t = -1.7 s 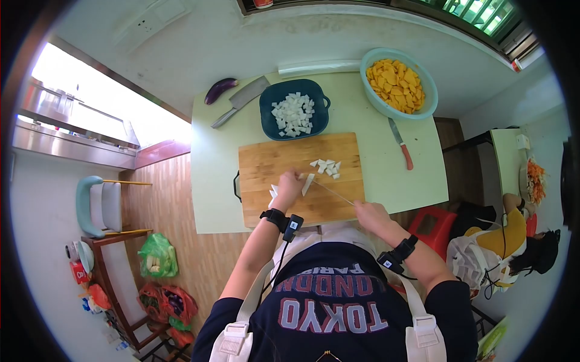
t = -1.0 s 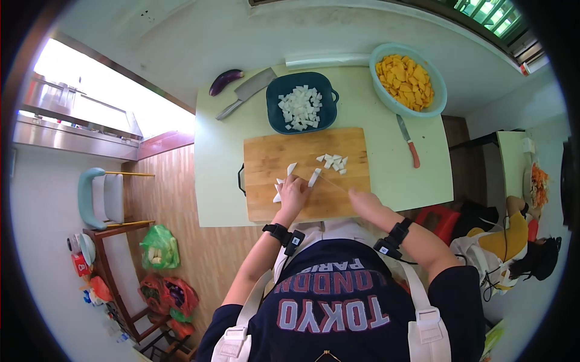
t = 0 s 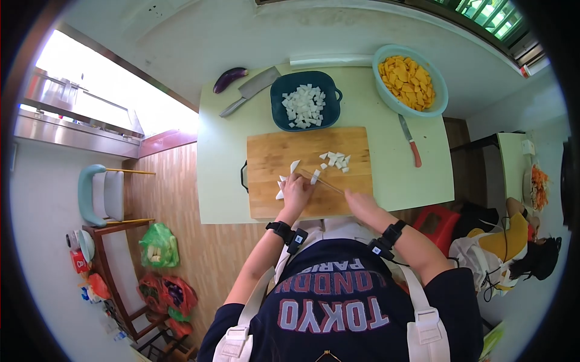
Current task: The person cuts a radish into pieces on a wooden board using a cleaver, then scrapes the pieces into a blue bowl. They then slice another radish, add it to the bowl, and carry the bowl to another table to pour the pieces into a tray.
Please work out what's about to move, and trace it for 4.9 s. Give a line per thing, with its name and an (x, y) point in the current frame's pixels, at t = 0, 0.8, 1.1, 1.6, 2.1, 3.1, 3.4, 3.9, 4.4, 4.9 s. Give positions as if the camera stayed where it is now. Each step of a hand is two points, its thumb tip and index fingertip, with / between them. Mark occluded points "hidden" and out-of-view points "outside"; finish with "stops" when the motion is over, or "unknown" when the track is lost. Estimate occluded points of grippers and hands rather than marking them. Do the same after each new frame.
steel cleaver: (324, 182) (331, 185) (331, 183) (334, 183) (322, 177) (318, 176) (333, 173) (329, 185) (324, 189) (311, 175)
white radish slices: (314, 177) (316, 175) (315, 175) (299, 166) (305, 164) (296, 186) (308, 172) (313, 179) stops
left hand: (311, 187)/(307, 185) (313, 184)/(311, 182) (313, 183)/(310, 181) (296, 172)/(293, 167) (304, 172)/(301, 170) (292, 187)/(290, 181) (305, 173)/(300, 169) (307, 179)/(304, 177) stops
right hand: (351, 199)/(351, 197) (352, 203)/(353, 200) (346, 198)/(350, 197) (353, 201)/(357, 202) (343, 191)/(344, 188) (337, 194)/(341, 193) (352, 193)/(356, 194) (342, 199)/(346, 199) (342, 210)/(343, 206) (330, 196)/(333, 194)

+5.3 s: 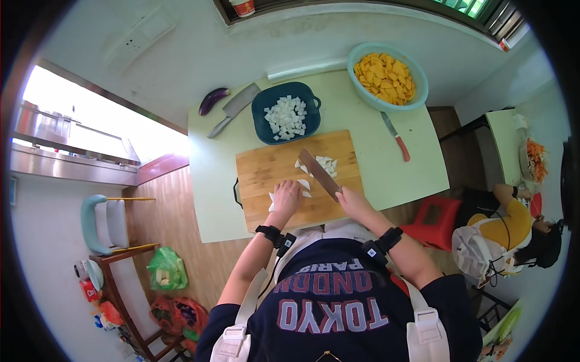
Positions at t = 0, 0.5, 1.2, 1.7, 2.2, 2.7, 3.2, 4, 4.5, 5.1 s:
steel cleaver: (319, 174) (322, 180) (311, 183) (314, 189) (307, 190) (305, 189) (318, 182) (310, 186) (307, 194) (308, 185)
right hand: (337, 193)/(342, 196) (344, 198)/(350, 199) (331, 197)/(333, 194) (335, 201)/(336, 197) (332, 204)/(332, 200) (330, 198)/(335, 198) (340, 197)/(345, 196) (333, 201)/(335, 199) (331, 209)/(332, 206) (327, 200)/(332, 200)

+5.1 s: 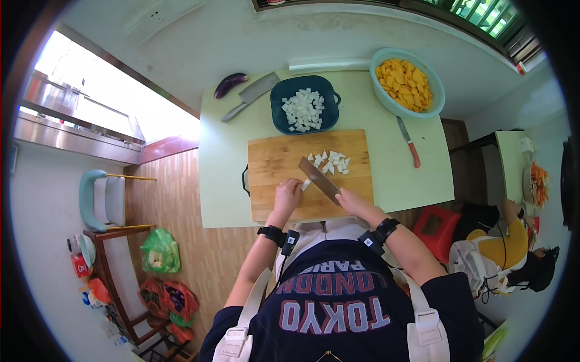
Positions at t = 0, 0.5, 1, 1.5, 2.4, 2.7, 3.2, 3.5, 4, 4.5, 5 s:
steel cleaver: (319, 179) (315, 194) (310, 188) (313, 195) (328, 178) (326, 186) (313, 186) (306, 182) (296, 171) (327, 177) (328, 188)
white radish slices: (305, 185) (306, 183) (307, 184) (290, 195) (298, 177) (300, 178) (300, 177) (299, 176) (301, 177) (305, 177) (312, 176)
left hand: (301, 186)/(299, 185) (303, 190)/(302, 188) (303, 189)/(302, 189) (283, 195)/(290, 189) (292, 178)/(291, 171) (290, 182)/(286, 179) (296, 179)/(296, 177) (294, 179)/(294, 177) (296, 178)/(295, 176) (302, 177)/(303, 172) (311, 181)/(309, 180)
right hand: (337, 197)/(342, 197) (339, 212)/(340, 208) (333, 206)/(334, 204) (338, 210)/(341, 208) (347, 196)/(351, 196) (345, 202)/(348, 201) (332, 202)/(332, 197) (328, 201)/(329, 198) (318, 188)/(320, 185) (349, 197)/(353, 197) (351, 208)/(352, 205)

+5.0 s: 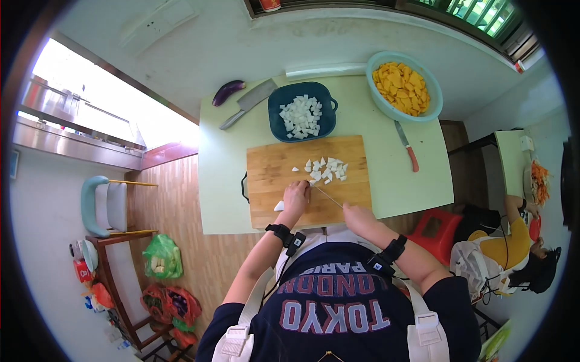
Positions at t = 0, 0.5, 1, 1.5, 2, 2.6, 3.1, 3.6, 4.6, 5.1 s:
steel cleaver: (326, 195) (322, 185) (308, 183) (321, 185) (318, 187) (311, 187) (310, 193) (305, 187) (319, 187) (305, 195)
white radish slices: (310, 183) (308, 183) (300, 195) (301, 184) (302, 183) (300, 185) (300, 186) (300, 186) (293, 188) (293, 187)
left hand: (309, 188)/(307, 187) (310, 188)/(307, 186) (297, 196)/(296, 189) (301, 191)/(295, 189) (296, 190)/(295, 190) (297, 190)/(295, 189) (295, 192)/(294, 191) (296, 193)/(294, 193) (288, 192)/(287, 181) (288, 192)/(287, 191)
right hand: (349, 214)/(350, 211) (340, 201)/(344, 201) (330, 200)/(334, 200) (340, 202)/(346, 202) (339, 204)/(339, 201) (334, 205)/(337, 204) (332, 210)/(333, 206) (326, 203)/(328, 200) (342, 202)/(345, 201) (330, 208)/(330, 205)

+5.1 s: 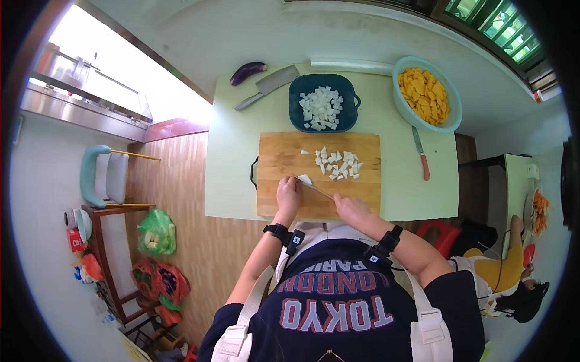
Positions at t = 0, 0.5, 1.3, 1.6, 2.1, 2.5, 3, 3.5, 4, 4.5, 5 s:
steel cleaver: (317, 189) (318, 186) (333, 169) (327, 184) (323, 193) (314, 187) (316, 188) (317, 196) (315, 182) (338, 187) (330, 182)
left hand: (299, 183)/(298, 182) (299, 181)/(298, 181) (301, 187)/(300, 184) (294, 188)/(292, 185) (301, 194)/(301, 193) (301, 195)/(301, 194) (297, 190)/(295, 190) (302, 191)/(299, 191) (301, 186)/(298, 181) (307, 170)/(307, 166) (298, 180)/(295, 181)
right hand: (341, 205)/(341, 202) (340, 200)/(341, 195) (352, 192)/(356, 191) (349, 201)/(355, 199) (345, 207)/(347, 204) (340, 199)/(341, 196) (342, 205)/(344, 203) (340, 209)/(342, 207) (335, 200)/(340, 199) (359, 207)/(364, 207) (348, 200)/(353, 200)

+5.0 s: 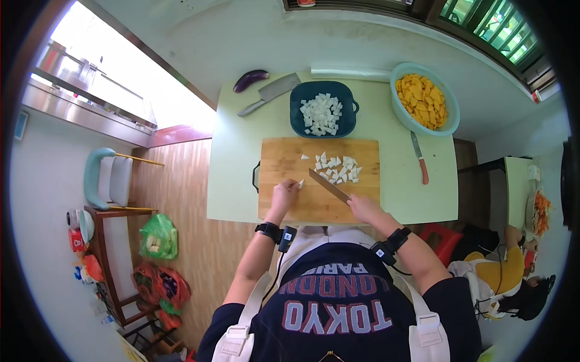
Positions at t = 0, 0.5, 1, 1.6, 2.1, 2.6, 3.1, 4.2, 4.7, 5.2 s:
steel cleaver: (329, 186) (317, 195) (323, 193) (320, 196) (318, 196) (333, 194) (364, 205) (357, 170) (375, 173) (371, 179)
left hand: (298, 184)/(295, 185) (294, 191)/(292, 190) (296, 191)/(295, 189) (293, 193)/(289, 191) (298, 192)/(296, 191) (302, 180)/(301, 178) (352, 190)/(354, 187) (341, 167)/(335, 156) (337, 157)/(336, 147) (348, 170)/(347, 154)
right hand: (347, 203)/(352, 203) (341, 208)/(342, 204) (345, 207)/(346, 203) (344, 210)/(345, 207) (340, 209)/(340, 206) (361, 213)/(365, 209) (378, 223)/(384, 215) (365, 202)/(367, 199) (377, 199)/(378, 199) (376, 199)/(377, 206)

